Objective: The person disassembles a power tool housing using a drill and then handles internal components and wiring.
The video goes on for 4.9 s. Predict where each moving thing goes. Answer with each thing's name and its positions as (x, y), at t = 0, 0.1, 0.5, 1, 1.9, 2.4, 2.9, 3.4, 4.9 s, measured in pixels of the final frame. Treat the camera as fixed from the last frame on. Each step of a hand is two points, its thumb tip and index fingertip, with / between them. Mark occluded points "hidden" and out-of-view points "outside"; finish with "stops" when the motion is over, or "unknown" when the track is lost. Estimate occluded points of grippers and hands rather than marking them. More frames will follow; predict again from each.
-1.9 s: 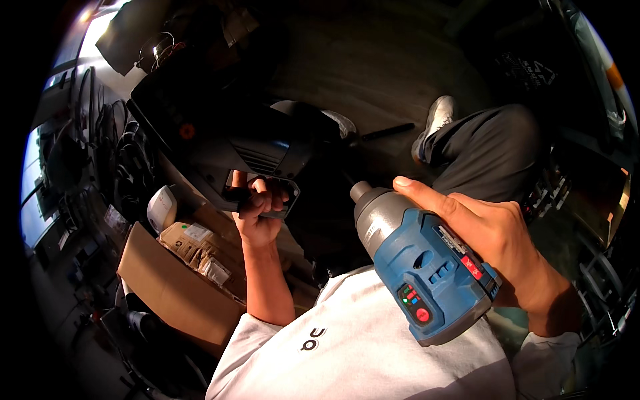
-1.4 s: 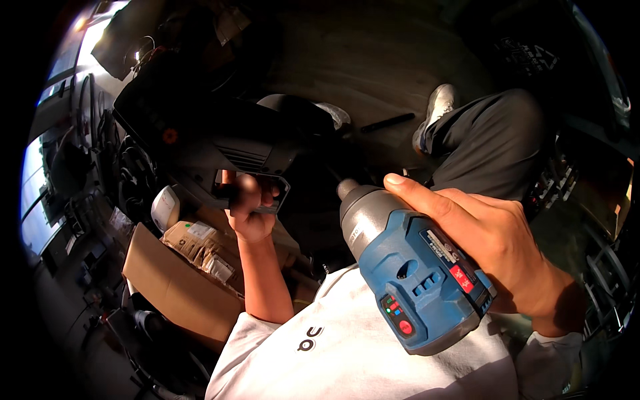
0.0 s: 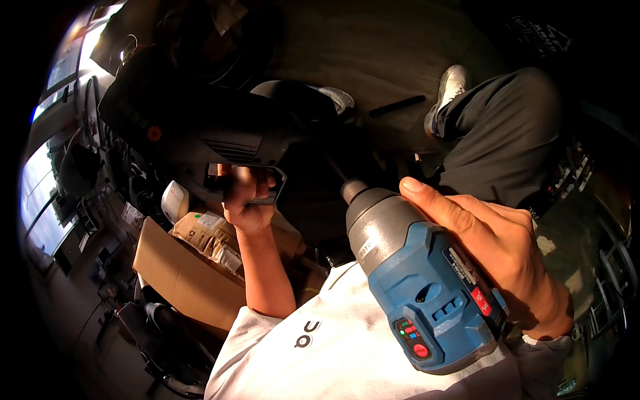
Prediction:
blue cordless impact driver with long bit: (420, 280) (414, 281) (404, 280) (433, 300) (277, 303) (199, 287) (192, 291) (182, 284) (334, 356)
black power tool housing with wires: (198, 136) (198, 136) (195, 137) (193, 171) (217, 164) (208, 161) (208, 165) (208, 164) (204, 156)
left hand: (243, 187)/(229, 142) (243, 188)/(230, 147) (239, 188)/(229, 144) (249, 225)/(235, 209) (262, 210)/(251, 187) (249, 207)/(246, 203) (246, 211)/(239, 194) (242, 210)/(240, 191) (243, 198)/(232, 175)
right hand: (432, 239)/(418, 176) (430, 237)/(416, 177) (426, 238)/(408, 177) (442, 287)/(384, 177) (321, 300)/(262, 181) (244, 277)/(212, 194) (231, 274)/(205, 200) (214, 268)/(197, 199) (395, 317)/(319, 257)

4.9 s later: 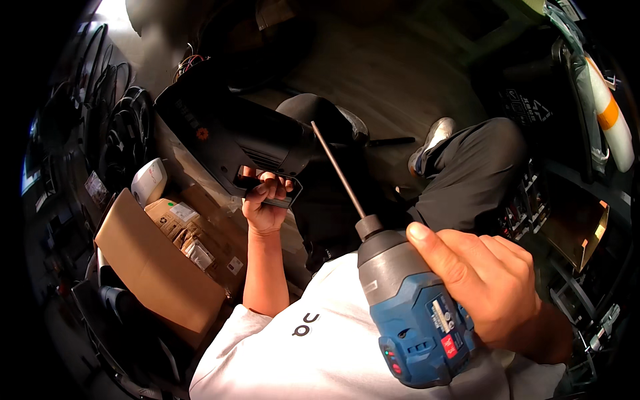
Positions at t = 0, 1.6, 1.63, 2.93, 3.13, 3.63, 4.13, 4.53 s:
blue cordless impact driver with long bit: (412, 308) (410, 286) (412, 287) (435, 273) (434, 271) (401, 287) (378, 300) (375, 303)
black power tool housing with wires: (236, 135) (267, 116) (267, 115) (259, 117) (261, 115) (266, 111) (255, 105) (254, 106)
left hand: (266, 187)/(257, 162) (287, 171)/(276, 131) (288, 171)/(278, 130) (281, 171)/(269, 130) (282, 169)/(270, 129) (286, 168)/(276, 131) (277, 170)/(269, 130) (279, 172)/(272, 128)
right hand: (446, 275)/(429, 220) (407, 305)/(391, 224) (407, 304)/(392, 224) (419, 270)/(418, 220) (414, 277)/(421, 216) (412, 311)/(395, 219) (411, 291)/(383, 217) (412, 291)/(383, 224)

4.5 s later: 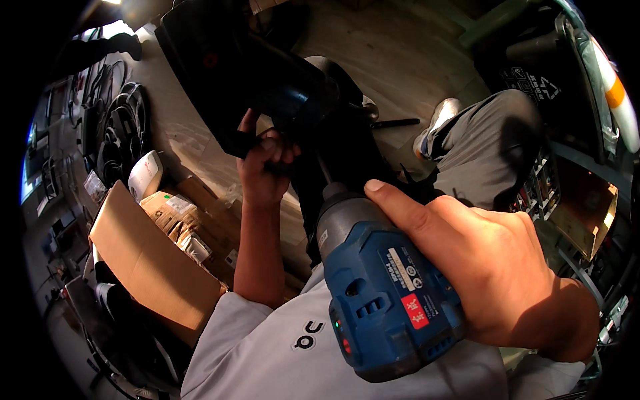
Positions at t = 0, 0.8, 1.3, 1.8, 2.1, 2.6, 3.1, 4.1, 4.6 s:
blue cordless impact driver with long bit: (385, 288) (482, 223) (465, 220) (459, 227) (481, 236) (356, 119) (335, 95) (469, 200) (454, 204)
black power tool housing with wires: (242, 78) (231, 86) (235, 81) (238, 80) (241, 82) (239, 79) (241, 85) (227, 96) (228, 96)
left hand: (269, 144)/(262, 101) (263, 148)/(256, 118) (267, 147)/(258, 124) (266, 148)/(267, 141) (274, 149)/(267, 134) (275, 152)/(264, 106) (250, 132)/(184, 123) (212, 40)/(149, 65) (217, 34)/(155, 55)
right hand: (430, 272)/(390, 184) (464, 234)/(471, 164) (444, 235)/(448, 162) (444, 232)/(455, 156) (477, 220)/(470, 161) (349, 137)/(378, 66) (333, 114)/(348, 41) (442, 228)/(444, 213) (429, 259)/(433, 195)

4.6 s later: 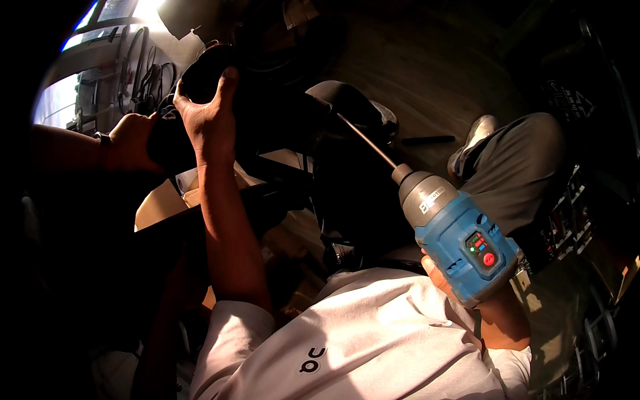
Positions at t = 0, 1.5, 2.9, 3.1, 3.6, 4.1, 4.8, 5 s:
blue cordless impact driver with long bit: (457, 235) (479, 201) (480, 132) (552, 188) (536, 196) (535, 194) (530, 191) (527, 193)
left hand: (232, 68)/(187, 81) (239, 66)/(190, 75) (241, 58)/(187, 67) (241, 60)/(187, 70) (240, 61)/(178, 73) unknown
right hand: (424, 287)/(434, 224) (441, 273)/(450, 220) (494, 228)/(499, 147) (525, 238)/(514, 179) (540, 223)/(500, 169) (538, 214)/(499, 172) (530, 221)/(496, 171) (528, 222)/(497, 171)

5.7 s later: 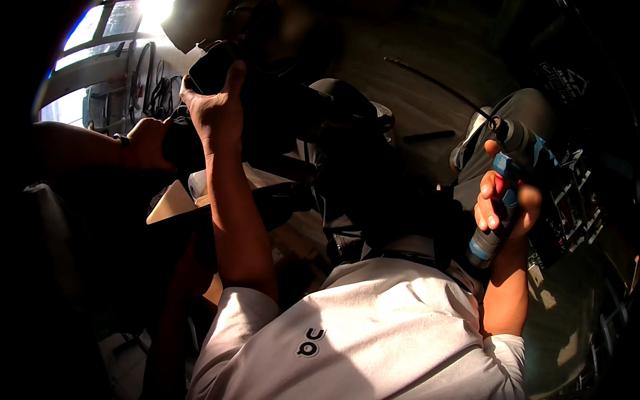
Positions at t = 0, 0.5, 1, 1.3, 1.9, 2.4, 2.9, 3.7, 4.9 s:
blue cordless impact driver with long bit: (518, 160) (519, 158) (549, 178) (559, 191) (575, 211) (523, 251) (523, 256) (563, 235) (508, 252)
black power tool housing with wires: (256, 108) (263, 102) (299, 78) (419, 49) (429, 53) stops
left hand: (243, 62)/(192, 71) (249, 52)/(189, 68) (293, 28)/(269, 22) (455, 32)/outside (540, 174)/(561, 118) (472, 239)/(492, 214) (478, 235)/(491, 216) (547, 238)/(536, 167) (507, 220)/(507, 218)
right hand: (531, 195)/(484, 144) (529, 192)/(479, 143) (552, 211)/(519, 155) (563, 221)/(533, 165) (568, 250)/(544, 191) (523, 300)/(491, 258) (507, 294)/(498, 268) (561, 269)/(538, 210) (547, 212)/(543, 214)

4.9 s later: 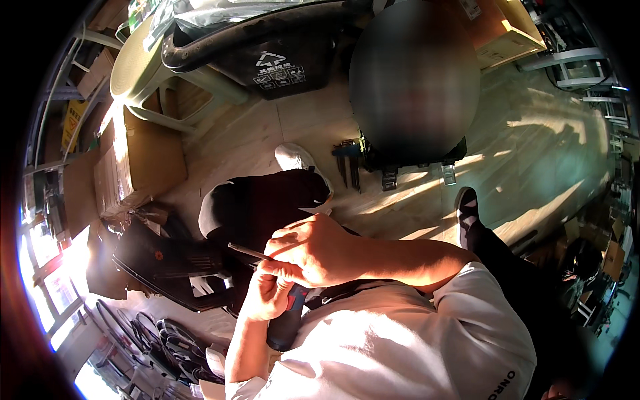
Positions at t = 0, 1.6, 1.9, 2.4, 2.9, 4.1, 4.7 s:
blue cordless impact driver with long bit: (290, 305) (292, 290) (295, 290) (295, 292) (293, 293) (283, 305) (248, 286)
left hand: (289, 274)/(291, 269) (314, 245)/(327, 241) (315, 239)/(328, 231) (314, 240)/(327, 232) (317, 240)/(331, 233) (305, 258)/(319, 241) (255, 257)/(238, 246)
right hand: (268, 270)/(278, 264) (296, 214)/(305, 223) (296, 201)/(308, 212) (298, 188)/(309, 202) (303, 197)/(314, 214) (272, 218)/(287, 226) (216, 268)/(221, 263)

